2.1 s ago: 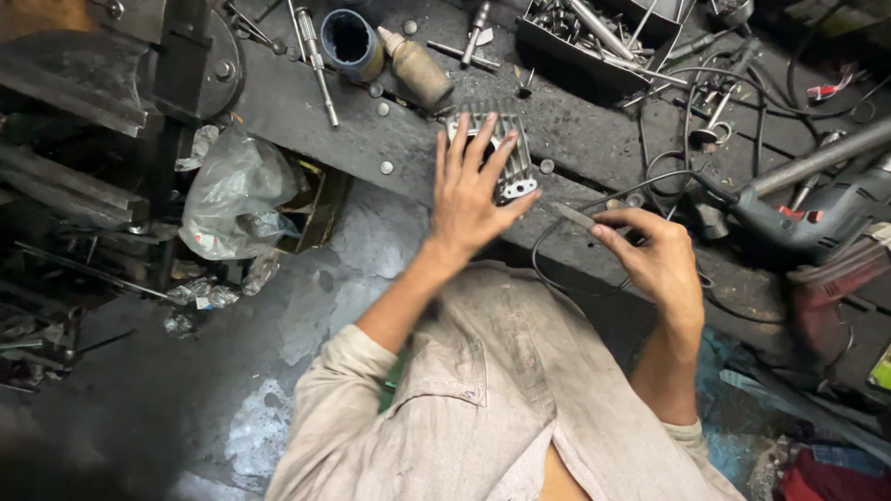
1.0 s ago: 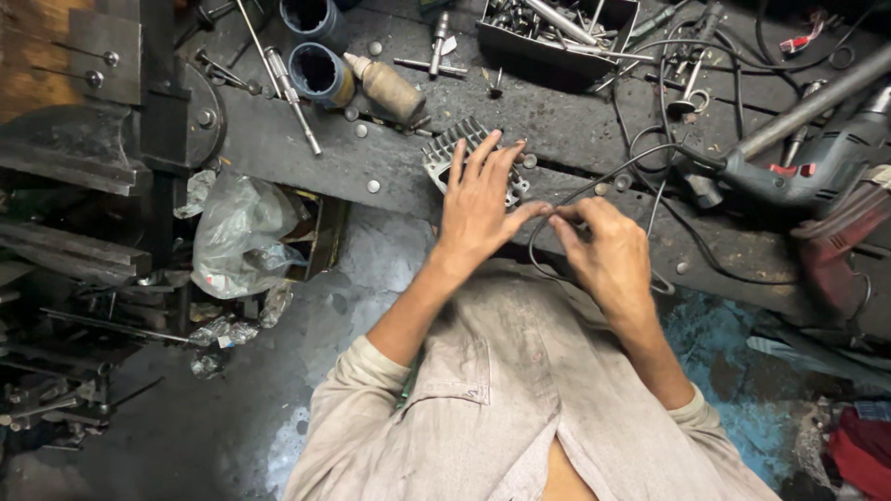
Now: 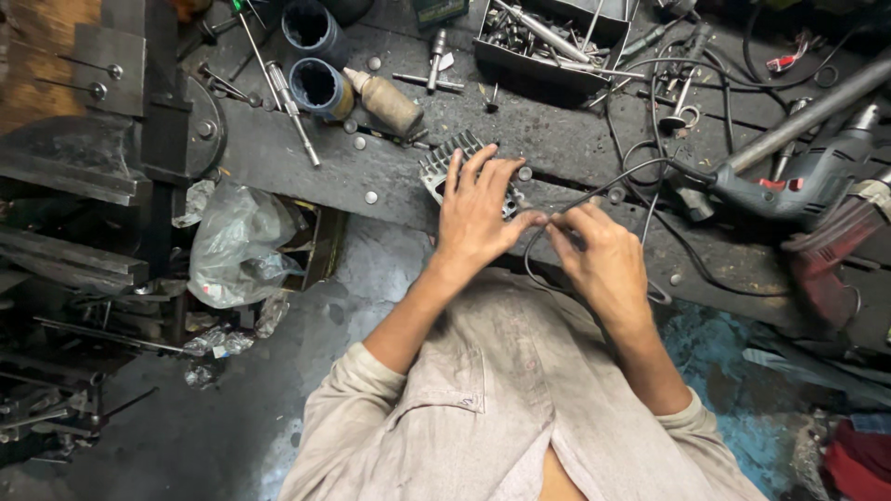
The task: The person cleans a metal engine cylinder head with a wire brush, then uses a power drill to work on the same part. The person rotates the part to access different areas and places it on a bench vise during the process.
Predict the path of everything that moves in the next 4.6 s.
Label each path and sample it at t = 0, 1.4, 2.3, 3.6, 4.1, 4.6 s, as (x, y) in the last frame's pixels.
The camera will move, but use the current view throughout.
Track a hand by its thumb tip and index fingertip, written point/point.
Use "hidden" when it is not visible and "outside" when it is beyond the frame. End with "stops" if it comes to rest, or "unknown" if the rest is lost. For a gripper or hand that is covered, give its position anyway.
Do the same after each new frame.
finned metal cylinder head: (469, 175) (469, 173) (472, 169) (504, 172) (500, 176) (521, 180)
flat metal file: (574, 237) (569, 244) (582, 230) outside outside (789, 324)
left hand: (547, 216)/(518, 156) (541, 224)/(520, 161) (514, 185)/(518, 152) (548, 195)/(549, 167) (551, 204)/(552, 175) (552, 224)/(556, 190)
right hand: (549, 227)/(559, 220) (542, 236)/(551, 225) (549, 224)/(558, 213) (621, 415)/(652, 399) (682, 424)/(725, 431) (798, 354)/(794, 335)

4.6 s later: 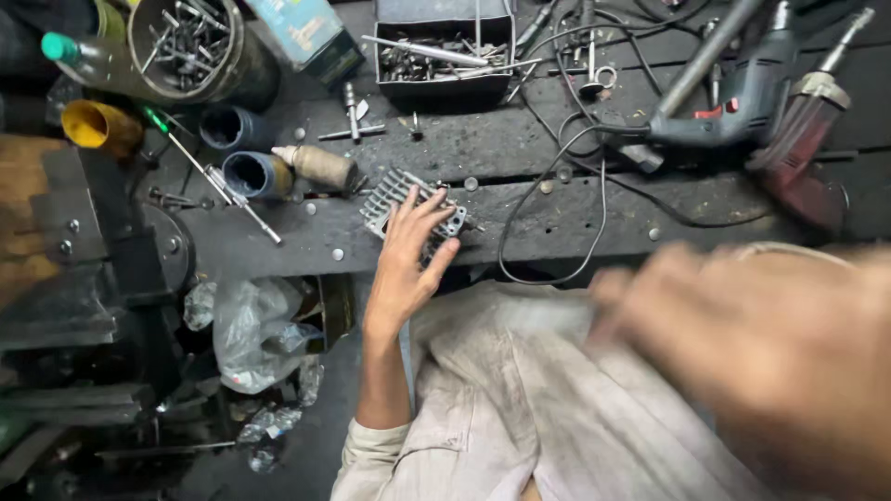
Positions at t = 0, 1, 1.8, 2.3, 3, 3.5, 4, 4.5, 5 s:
finned metal cylinder head: (412, 216) (396, 223) (375, 227) (385, 220) (378, 225) (386, 221) (376, 225) stops
flat metal file: (571, 319) (602, 70) stops
left hand: (455, 245)/(450, 213) (365, 241)/(350, 227) (381, 246)/(372, 241) (275, 279)/(303, 260) (356, 235)/(349, 223) (237, 279)/(229, 246) (364, 227)/(358, 218) (372, 234)/(364, 221) (352, 235)/(343, 227)
right hand: (623, 332)/(626, 311) (442, 201)/(429, 198) (420, 221)/(413, 198) (425, 220)/(418, 196) (426, 220)/(419, 199) stops

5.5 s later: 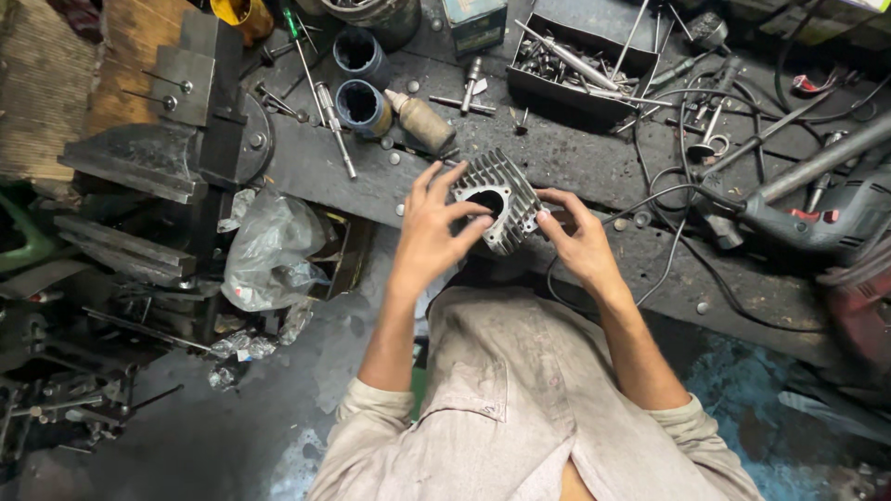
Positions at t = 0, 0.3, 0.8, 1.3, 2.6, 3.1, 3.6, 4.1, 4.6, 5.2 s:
left hand: (489, 228)/(486, 214) (498, 229)/(491, 221) (492, 228)/(485, 218) (492, 236)/(481, 222) (430, 233)/(433, 212) (466, 229)/(468, 216) (465, 221)/(476, 214) (437, 207)/(452, 195) (446, 204)/(442, 188) (465, 216)/(460, 198)

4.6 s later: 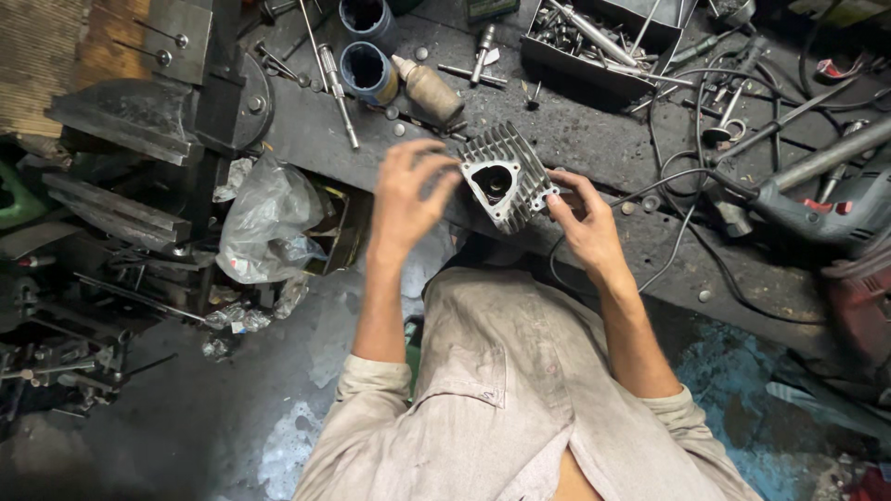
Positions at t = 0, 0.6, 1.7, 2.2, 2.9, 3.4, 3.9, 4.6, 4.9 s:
left hand: (455, 178)/(451, 161) (474, 192)/(469, 173) (466, 184)/(467, 168) (476, 195)/(462, 152) (463, 171)/(466, 148) (452, 186)/(470, 165) (443, 187)/(451, 179) (491, 212)/(490, 166) (498, 211)/(491, 157)

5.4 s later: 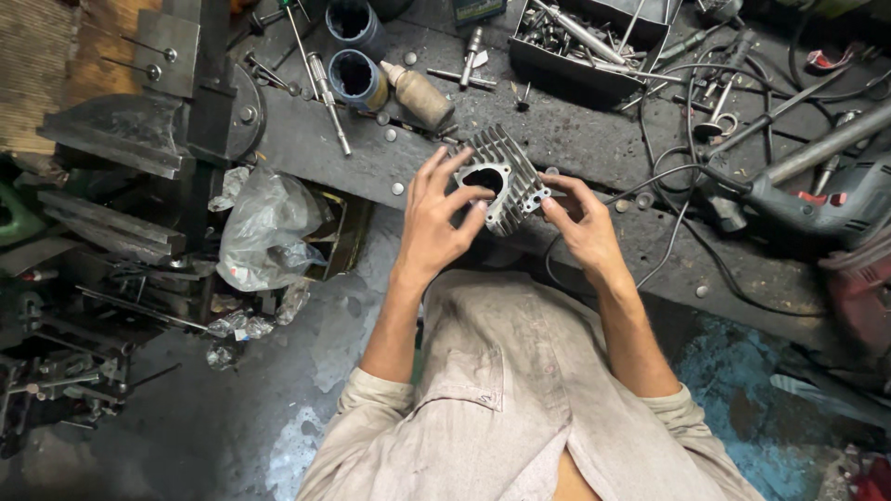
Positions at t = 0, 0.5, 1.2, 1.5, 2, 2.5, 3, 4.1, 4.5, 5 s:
left hand: (479, 207)/(484, 195) (490, 212)/(481, 203) (488, 225)/(488, 206) (486, 227)/(489, 207) (485, 226)/(486, 213) (487, 257)/(486, 247) (457, 222)/(477, 211) (493, 220)/(505, 188) (483, 227)/(476, 205) (555, 230)/(539, 132)
right hand: (543, 202)/(541, 179) (544, 201)/(542, 178) (542, 202)/(541, 179) (543, 203)/(541, 180) (543, 201)/(543, 179) (548, 199)/(545, 178) (549, 201)/(548, 180) (547, 202)/(545, 182) (548, 201)/(546, 181) (550, 225)/(551, 183)

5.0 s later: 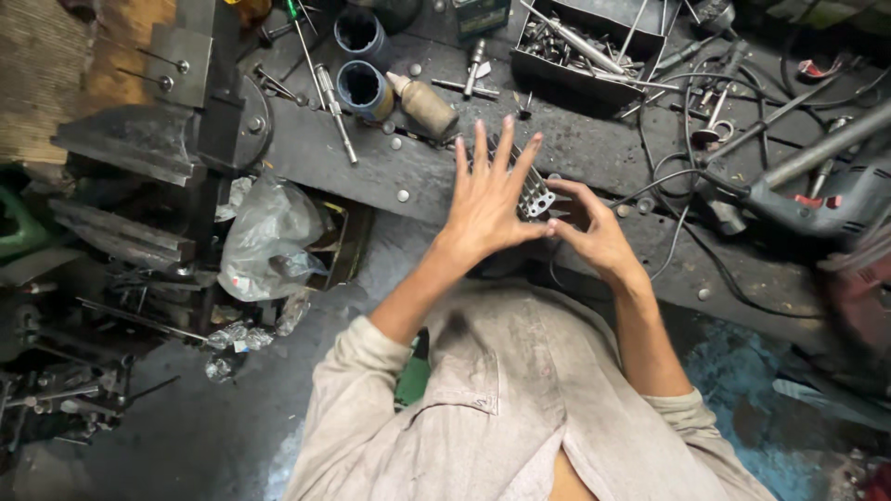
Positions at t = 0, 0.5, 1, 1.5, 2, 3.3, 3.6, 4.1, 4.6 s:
finned metal cylinder head: (507, 178) (477, 205) (477, 227) (451, 205) (459, 204) (530, 199) (544, 198) (538, 195) (543, 174)
left hand: (554, 230)/(536, 132) (499, 247)/(484, 202) (490, 279)/(465, 224) (456, 243)/(428, 210) (411, 223)/(411, 184) (520, 254)/(488, 176) (528, 256)/(525, 221) (537, 247)/(501, 182) (489, 192)/(472, 172)
right hand: (549, 225)/(548, 183) (544, 223)/(545, 202) (515, 230)/(523, 243) (515, 222)/(498, 213) (560, 221)/(545, 217) (568, 182)/(567, 165) (599, 203)/(604, 178) (575, 171)/(572, 146) (632, 171)/(634, 150)

